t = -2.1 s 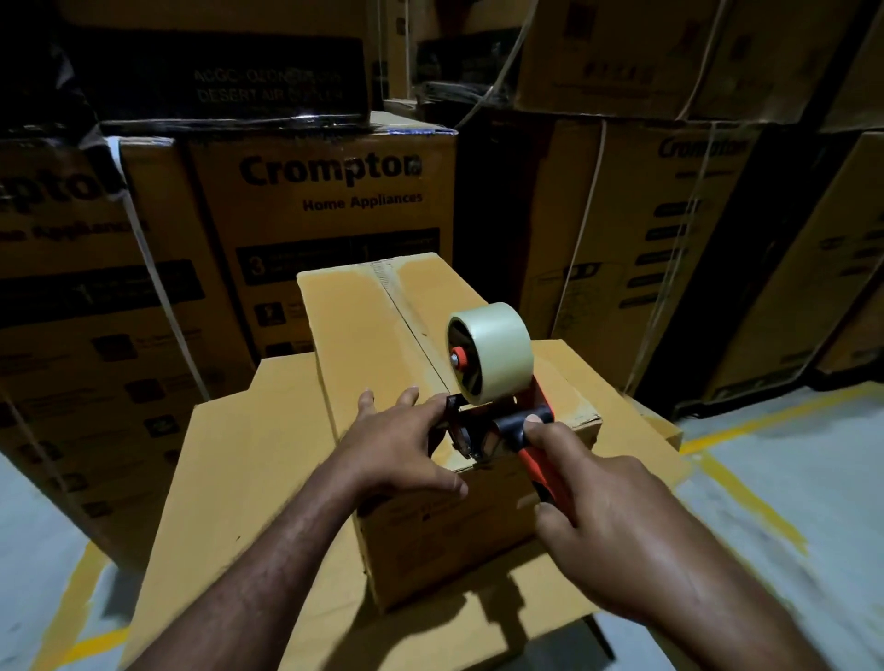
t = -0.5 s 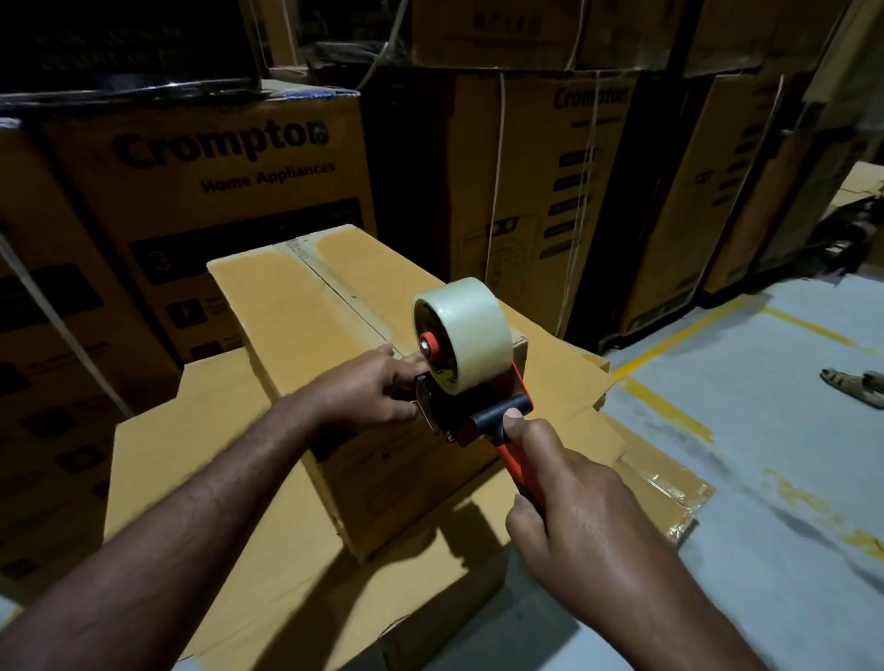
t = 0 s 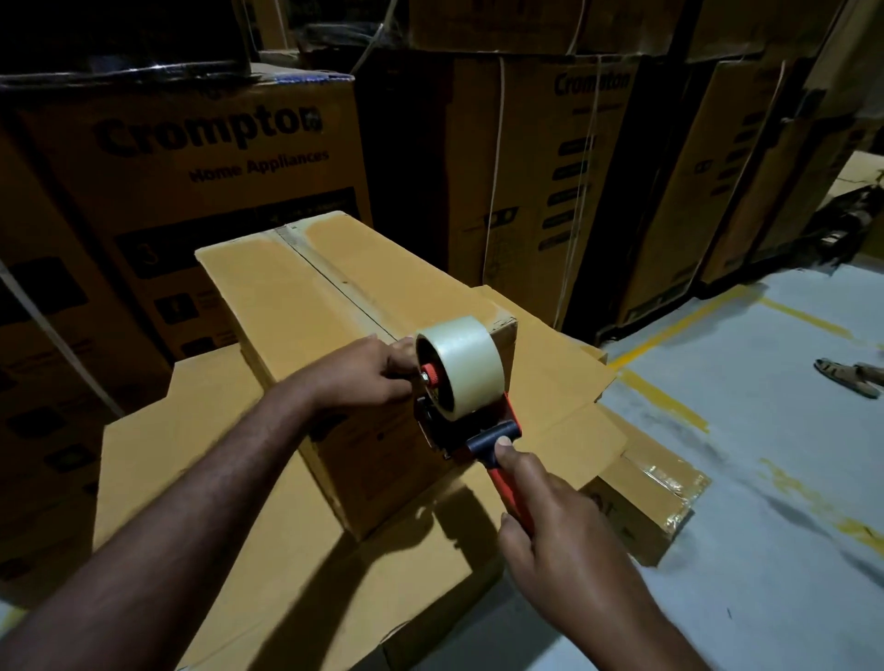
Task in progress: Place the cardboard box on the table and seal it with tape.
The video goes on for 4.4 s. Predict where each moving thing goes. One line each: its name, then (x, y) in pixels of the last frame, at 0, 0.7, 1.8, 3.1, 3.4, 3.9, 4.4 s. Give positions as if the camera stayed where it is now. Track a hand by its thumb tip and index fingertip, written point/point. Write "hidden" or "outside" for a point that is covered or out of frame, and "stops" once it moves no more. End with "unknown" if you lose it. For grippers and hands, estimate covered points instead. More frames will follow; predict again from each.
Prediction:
brown cardboard box marked boAt: (348, 353) (348, 353) (354, 361) (383, 376) (386, 361) stops
red and black tape dispenser with tape roll: (470, 412) (462, 401) (490, 268) (375, 311) (328, 299) (246, 310) (212, 330)
left hand: (408, 385)/(429, 376) (422, 377)/(417, 337) (330, 423)/(354, 380) (188, 375)/(109, 354) (186, 288)/(264, 329) (161, 346)/(180, 351) (131, 341)/(132, 343)
right hand: (489, 503)/(491, 426) (471, 473)/(480, 418) (510, 338)/(515, 272) (423, 383)/(405, 310) (392, 389)/(370, 304) (329, 398)/(296, 303) (282, 405)/(261, 326)

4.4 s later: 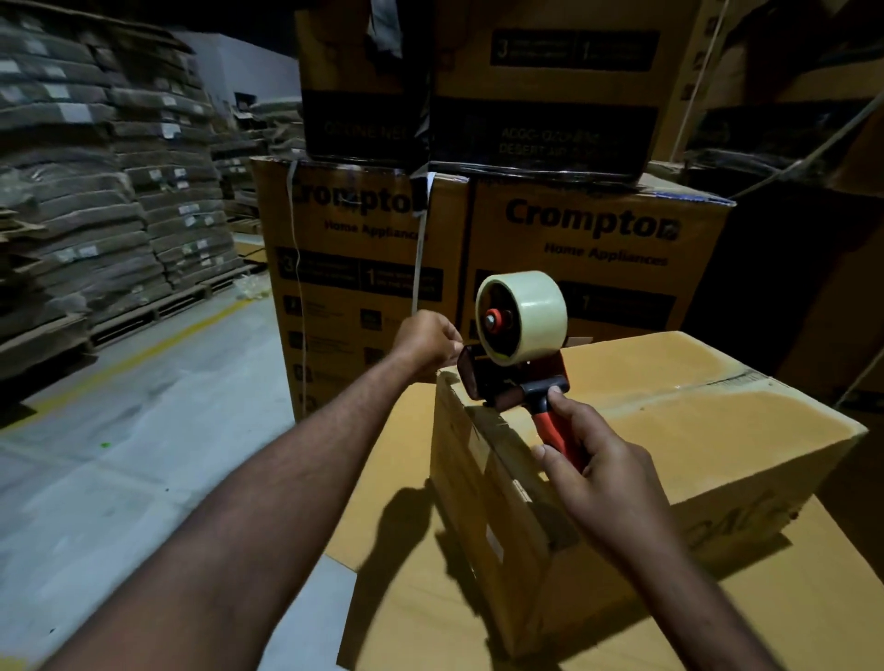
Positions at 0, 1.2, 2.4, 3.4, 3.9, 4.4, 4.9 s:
red and black tape dispenser with tape roll: (522, 367) (473, 389) (460, 382) (495, 436) (535, 521) (571, 569) (593, 619)
left hand: (462, 343)/(462, 345) (431, 367)/(441, 364) (432, 378)/(445, 357) (447, 439)/(482, 400) (494, 421)/(495, 397) (527, 443)/(461, 390) (535, 496)/(506, 443)
right hand: (535, 448)/(554, 382) (490, 466)/(495, 396) (481, 453)/(480, 380) (527, 517)/(513, 438) (579, 643)/(565, 530) outside/(605, 579) outside/(636, 636)

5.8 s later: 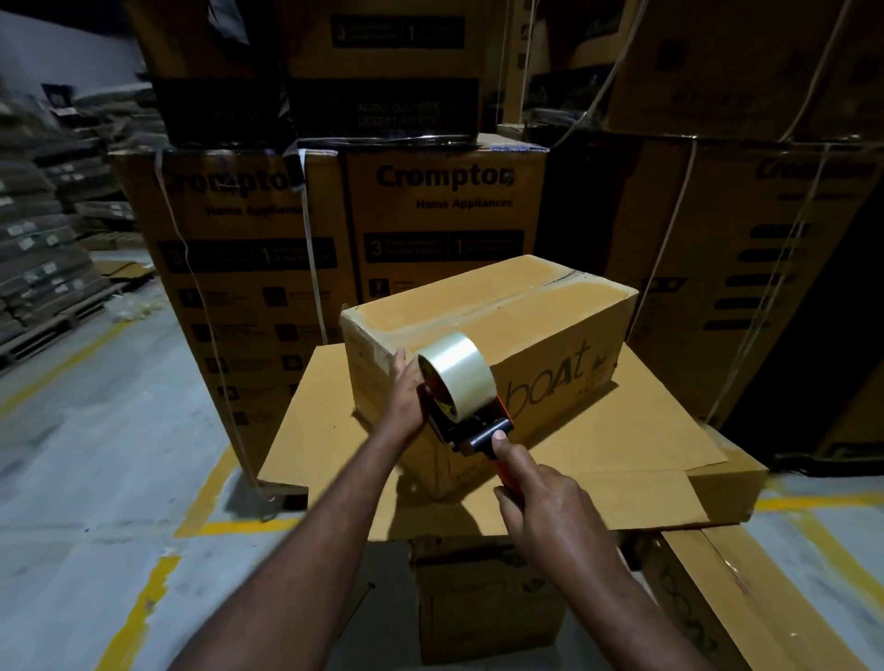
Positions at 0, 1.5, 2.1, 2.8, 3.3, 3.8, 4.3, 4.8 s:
brown cardboard box marked boAt: (490, 360) (479, 358) (488, 343) (490, 331) (490, 331) (490, 331) (490, 331) (493, 338)
red and black tape dispenser with tape roll: (470, 412) (486, 295) (383, 271) (396, 276) (384, 273) stops
left hand: (459, 363)/(416, 342) (392, 358)/(363, 336) (361, 325)/(353, 323) (351, 294)/(362, 296) (348, 285)/(357, 300) (350, 292)/(362, 304) (375, 347)/(353, 343) (365, 356)/(368, 330)
right hand: (490, 483)/(497, 417) (499, 346)/(512, 297) (381, 310)/(397, 279) (397, 310)/(407, 281) (381, 312)/(395, 283) stops

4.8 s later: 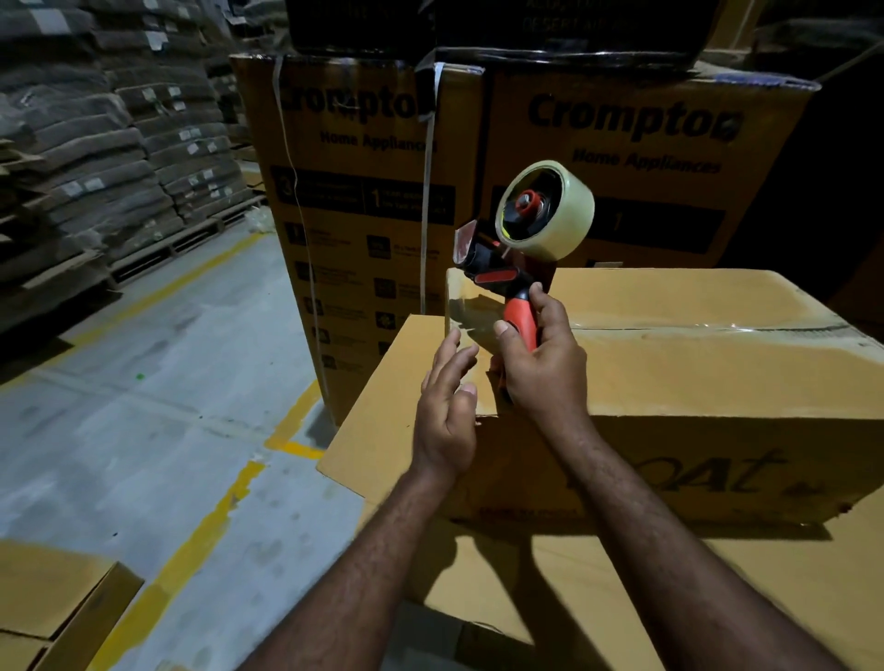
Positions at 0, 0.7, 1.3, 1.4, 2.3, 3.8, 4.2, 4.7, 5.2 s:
brown cardboard box marked boAt: (663, 396) (655, 445) (674, 420) stops
red and black tape dispenser with tape roll: (522, 270) (758, 285) outside outside outside outside outside outside outside
left hand: (466, 382)/(477, 343) (479, 307)/(485, 296) outside outside (833, 296)/(839, 275) (845, 349)/(828, 355) (829, 336)/(806, 348) outside/(858, 380) outside
right hand: (503, 321)/(536, 283) (715, 366)/(765, 318) outside outside outside outside outside outside outside

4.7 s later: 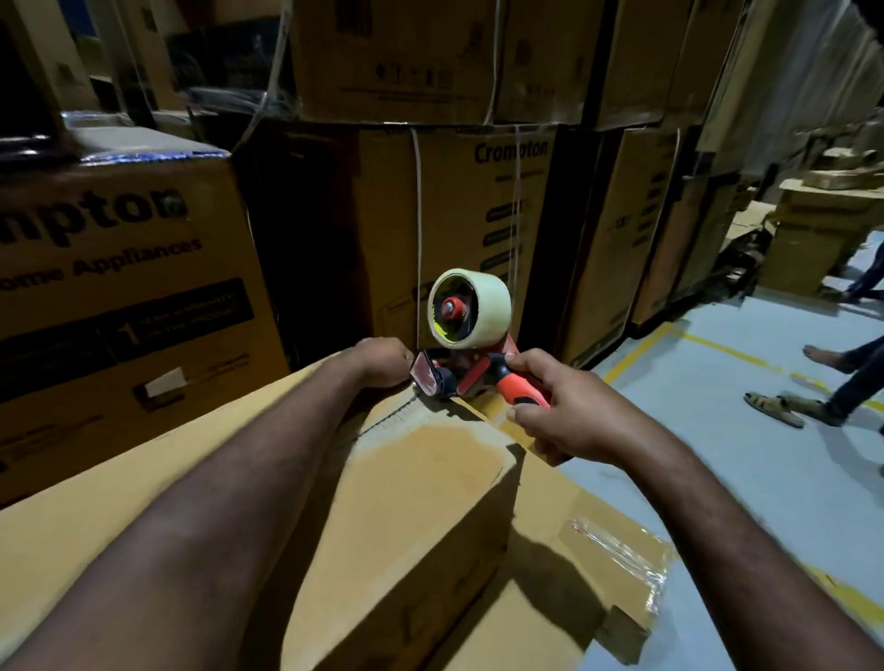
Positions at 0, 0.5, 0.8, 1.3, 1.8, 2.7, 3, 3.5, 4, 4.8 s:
brown cardboard box marked boAt: (276, 540) (276, 540) (276, 540) (276, 540) (276, 540) (276, 540) (276, 540) (276, 540) (276, 540) outside
red and black tape dispenser with tape roll: (472, 360) (548, 407) (566, 411) (671, 469) (665, 482) (638, 532) (618, 537) (639, 523) (638, 546) (511, 507)
left hand: (415, 364)/(401, 382) (435, 362)/(418, 362) (470, 399)/(473, 399) (489, 394)/(467, 405) (514, 436)/(483, 444) (538, 443)/(520, 433) (523, 447)/(506, 435) (518, 443)/(515, 421) (512, 462)/(503, 439) (450, 466)/(423, 445)
right hand: (510, 411)/(504, 354) (590, 472)/(581, 404) (579, 461)/(568, 391) (658, 535)/(649, 459) (637, 555)/(643, 481) (610, 609)/(620, 534) (600, 616)/(603, 541) (622, 587)/(618, 505) (614, 607)/(608, 530) (500, 524)/(501, 495)

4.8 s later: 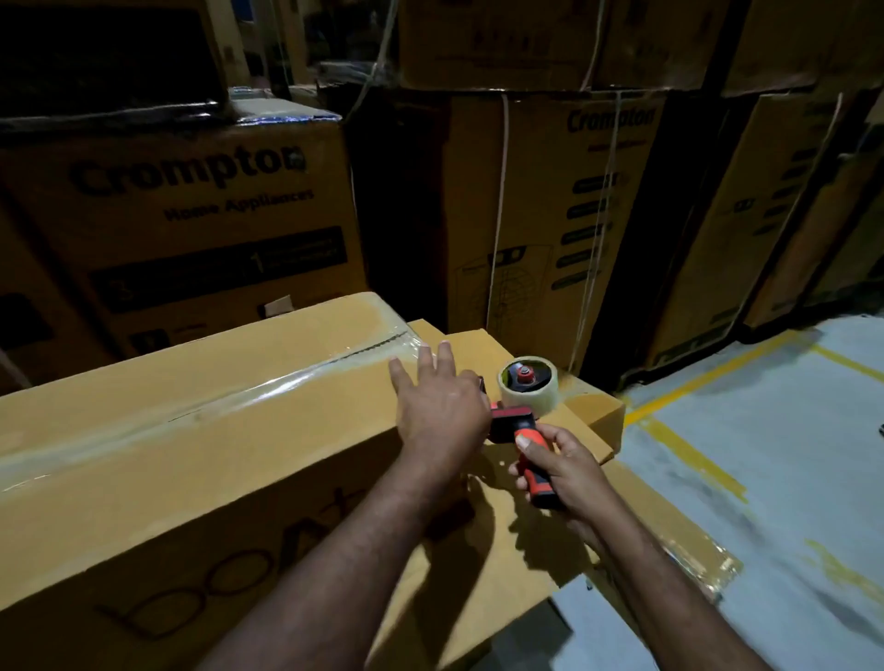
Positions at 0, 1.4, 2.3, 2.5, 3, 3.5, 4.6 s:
brown cardboard box marked boAt: (235, 463) (304, 466) (185, 518) (176, 522) (185, 509) (209, 486) (168, 512)
red and black tape dispenser with tape roll: (522, 419) (470, 408) (426, 458) (415, 441) (440, 408) (414, 400) (418, 419)
left hand: (482, 387)/(464, 370) (444, 433)/(429, 408) (164, 586)/(146, 546) (170, 584)/(164, 541) (144, 597)/(166, 558) (96, 611)/(128, 570) (30, 634)/(45, 589)
right hand: (517, 443)/(526, 424) (449, 378)/(457, 378) (346, 363)/(352, 348) (412, 457)/(424, 427) (452, 434)/(455, 399) (426, 425)/(426, 397) (277, 431)/(293, 377)

